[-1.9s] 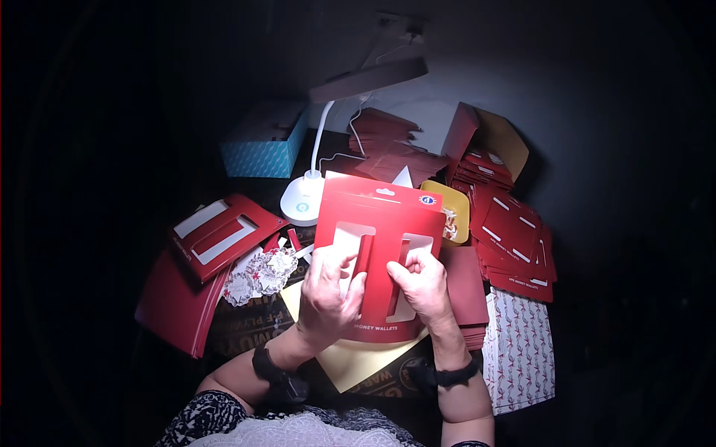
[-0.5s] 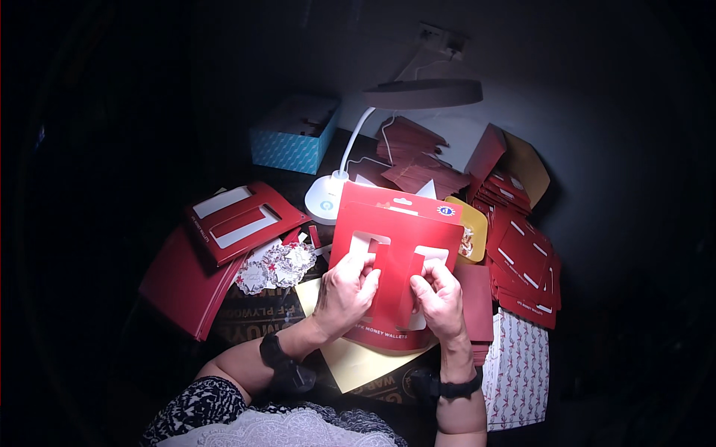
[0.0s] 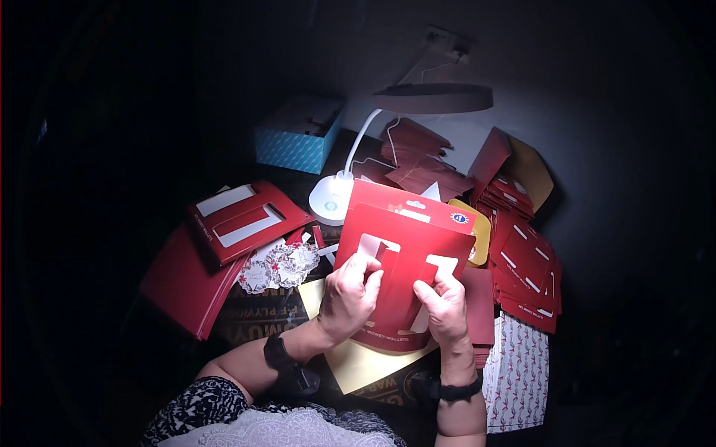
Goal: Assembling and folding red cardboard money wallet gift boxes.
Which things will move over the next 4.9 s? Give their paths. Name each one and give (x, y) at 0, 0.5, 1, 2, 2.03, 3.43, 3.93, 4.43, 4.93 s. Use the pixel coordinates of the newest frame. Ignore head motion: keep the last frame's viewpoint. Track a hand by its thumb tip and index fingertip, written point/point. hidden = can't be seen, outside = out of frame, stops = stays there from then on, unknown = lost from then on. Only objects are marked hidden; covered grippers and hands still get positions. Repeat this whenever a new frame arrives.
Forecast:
red cardboard money wallet box with two windows: (402, 268) (403, 271) (399, 275) (393, 278) (394, 278) (406, 281) (398, 282) stops
left hand: (377, 274)/(375, 265) (385, 281)/(387, 268) (390, 285)/(392, 266) (386, 278)/(383, 263) (386, 279)/(384, 263) (397, 294)/(390, 262) (398, 298)/(392, 266) stops
right hand: (416, 283)/(411, 265) (415, 285)/(409, 267) (408, 290)/(402, 270) (411, 281)/(397, 275) (412, 281)/(398, 275) unknown

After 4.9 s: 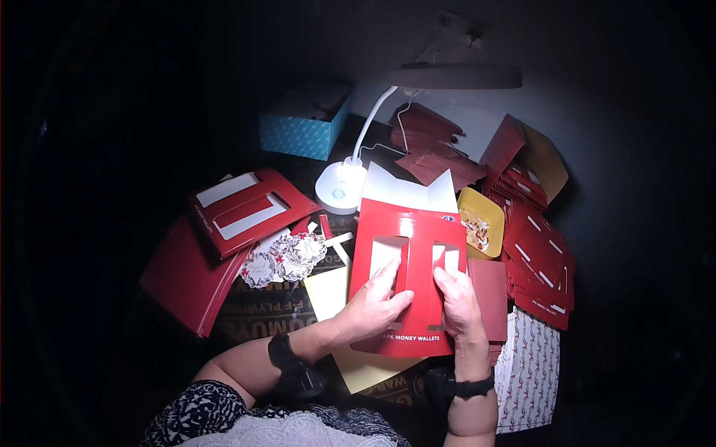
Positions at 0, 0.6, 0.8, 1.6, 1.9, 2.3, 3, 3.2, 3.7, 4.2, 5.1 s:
red cardboard money wallet box with two windows: (409, 279) (409, 280) (409, 279) (412, 275) (412, 272) (420, 270) (426, 259) (421, 264) (417, 270) (412, 271) (404, 271)
left hand: (409, 295)/(406, 257) (411, 295)/(407, 258) (409, 295)/(406, 259) (405, 285)/(405, 257) (401, 281)/(401, 255) (405, 281)/(405, 268) (407, 287)/(418, 259) (404, 282)/(412, 259) (403, 282)/(414, 270) (401, 282)/(413, 272) (394, 268)/(406, 267)
right hand: (439, 269)/(423, 263) (437, 269)/(422, 263) (437, 269)/(422, 263) (442, 268)/(424, 260) (440, 271)/(424, 258) (431, 278)/(422, 262) (434, 281)/(426, 262) (425, 285)/(416, 266) (427, 282)/(436, 249) (424, 286)/(439, 245) (438, 286)/(456, 244)

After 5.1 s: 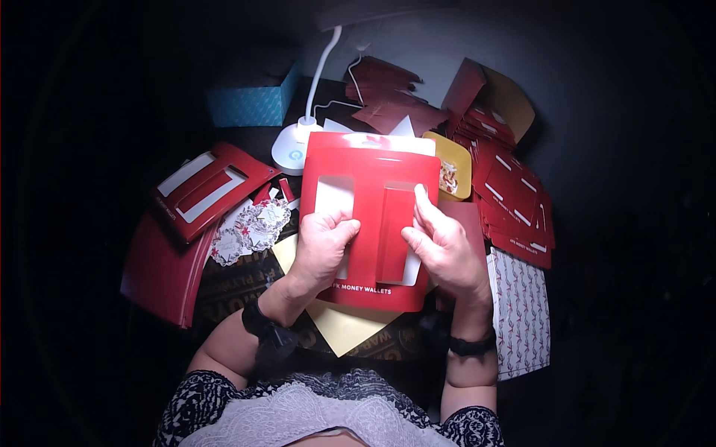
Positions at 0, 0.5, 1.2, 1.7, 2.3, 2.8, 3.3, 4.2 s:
red cardboard money wallet box with two windows: (368, 222) (357, 210) (369, 204) (374, 196) (370, 201) (370, 199) (373, 198) (373, 204)
left hand: (358, 221)/(370, 218) (354, 215)/(365, 214) (362, 225)/(371, 207) (362, 228)/(368, 211) (368, 230)/(371, 214) (373, 229)/(372, 203) (377, 228)/(369, 207) (378, 235)/(377, 205)
right hand: (405, 233)/(419, 188) (401, 231)/(408, 199) (398, 225)/(404, 222) (405, 226)/(406, 225) (407, 224)/(407, 226) (409, 227)/(411, 229) (412, 224)/(412, 225) (402, 235)/(412, 202)

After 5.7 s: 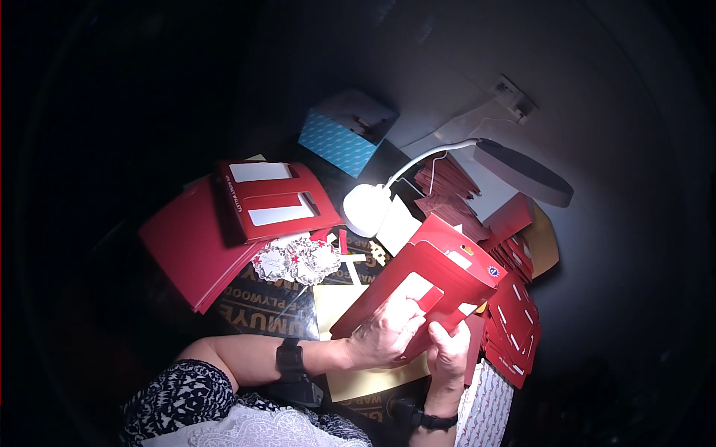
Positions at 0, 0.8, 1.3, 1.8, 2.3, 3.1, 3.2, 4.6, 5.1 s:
red cardboard money wallet box with two windows: (422, 294) (406, 300) (397, 298) (396, 298) (397, 298) (399, 298) (399, 298) (404, 302) (406, 303)
left hand: (419, 323)/(419, 316) (405, 307)/(404, 300) (397, 305)/(399, 298) (396, 302)/(398, 297) (400, 308)/(408, 301) (401, 300)/(406, 297) (401, 300)/(406, 297) (405, 307)/(411, 309) (408, 308)/(415, 311)
right hand: (431, 325)/(438, 301) (415, 322)/(416, 304) (419, 320)/(429, 299) (426, 317)/(434, 310) (429, 319)/(436, 316) (430, 315)/(430, 316) (431, 315)/(431, 317) (420, 318)/(418, 315) (412, 321)/(408, 307)

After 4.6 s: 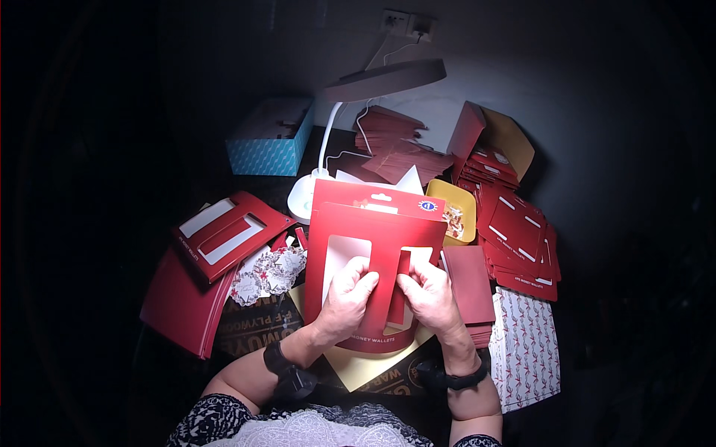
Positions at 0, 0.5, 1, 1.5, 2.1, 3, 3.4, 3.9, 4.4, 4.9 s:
red cardboard money wallet box with two windows: (374, 268) (376, 269) (378, 279) (378, 276) (369, 301) (368, 315) stops
left hand: (376, 273)/(384, 272) (378, 273)/(389, 273) (381, 279)/(384, 267) (388, 289)/(399, 274) (372, 311)/(380, 284) (364, 317)/(359, 277) (361, 315)/(366, 285) (357, 339)/(366, 315) (359, 341)/(361, 319) (355, 341)/(359, 316)
right hand: (399, 277)/(395, 275) (390, 284)/(382, 272) (394, 281)/(389, 283) (396, 273)/(397, 279) (397, 289)/(395, 295) (380, 332)/(381, 300) (376, 338)/(379, 300) (373, 342)/(380, 306) (398, 322)/(397, 300) (386, 313)/(392, 292)

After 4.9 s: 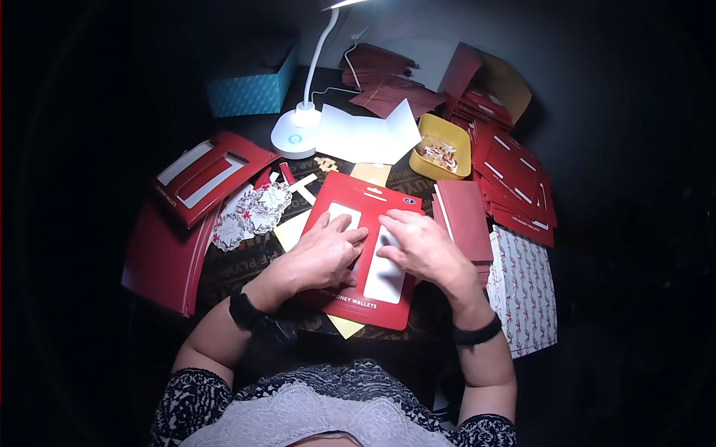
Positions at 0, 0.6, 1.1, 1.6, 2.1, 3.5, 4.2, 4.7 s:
left hand: (348, 282)/(352, 254) (362, 265)/(356, 246) (436, 296)/(445, 280) (437, 286)/(439, 283) (440, 275)/(444, 273) (376, 241)/(371, 226) (441, 279)/(440, 301) (419, 293)/(445, 248)
right hand: (381, 250)/(387, 226) (425, 155)/(406, 156) (477, 131)/(471, 116) (416, 157)/(412, 154) (375, 193)/(378, 191) (410, 214)/(407, 199) (419, 177)/(415, 171) (419, 174)/(413, 177)

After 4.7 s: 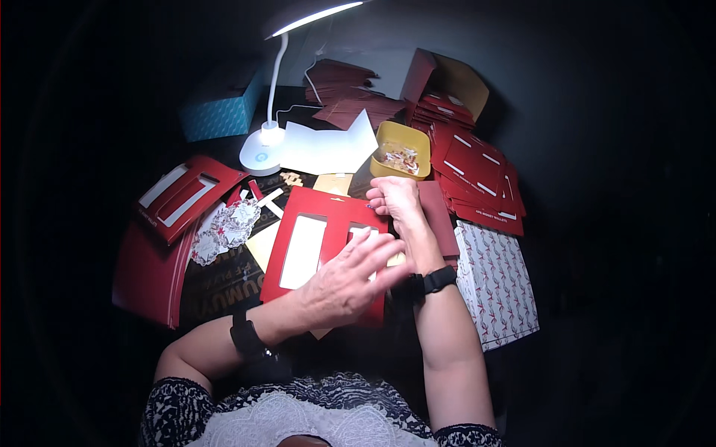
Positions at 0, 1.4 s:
left hand: (382, 290)/(399, 244) (352, 269)/(393, 237)

